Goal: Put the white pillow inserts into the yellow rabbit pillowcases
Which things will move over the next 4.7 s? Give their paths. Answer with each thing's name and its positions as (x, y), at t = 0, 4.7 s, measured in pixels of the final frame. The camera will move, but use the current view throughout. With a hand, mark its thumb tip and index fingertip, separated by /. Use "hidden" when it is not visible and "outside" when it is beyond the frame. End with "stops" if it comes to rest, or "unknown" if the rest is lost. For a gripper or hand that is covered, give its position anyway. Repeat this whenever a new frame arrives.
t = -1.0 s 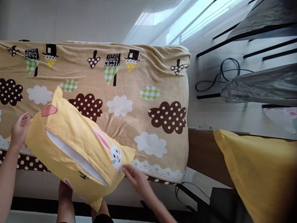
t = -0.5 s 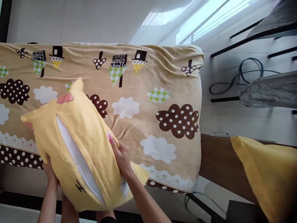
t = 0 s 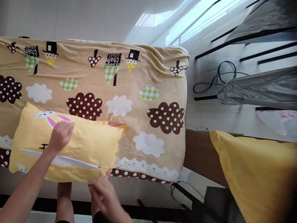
pillow in yellow rabbit pillowcase: (67, 147) (67, 120)
left hand: (72, 129)/(74, 128) (49, 154)/(44, 139)
right hand: (91, 190)/(87, 184) (103, 125)/(105, 113)

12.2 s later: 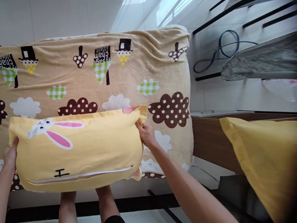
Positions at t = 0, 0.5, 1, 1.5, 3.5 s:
pillow in yellow rabbit pillowcase: (78, 149) (78, 134) (78, 134) (80, 135) (78, 155)
right hand: (134, 117)/(133, 124) (133, 146)/(126, 146) (136, 140)/(136, 142) (100, 134)/(101, 122) (174, 172)/(155, 157)

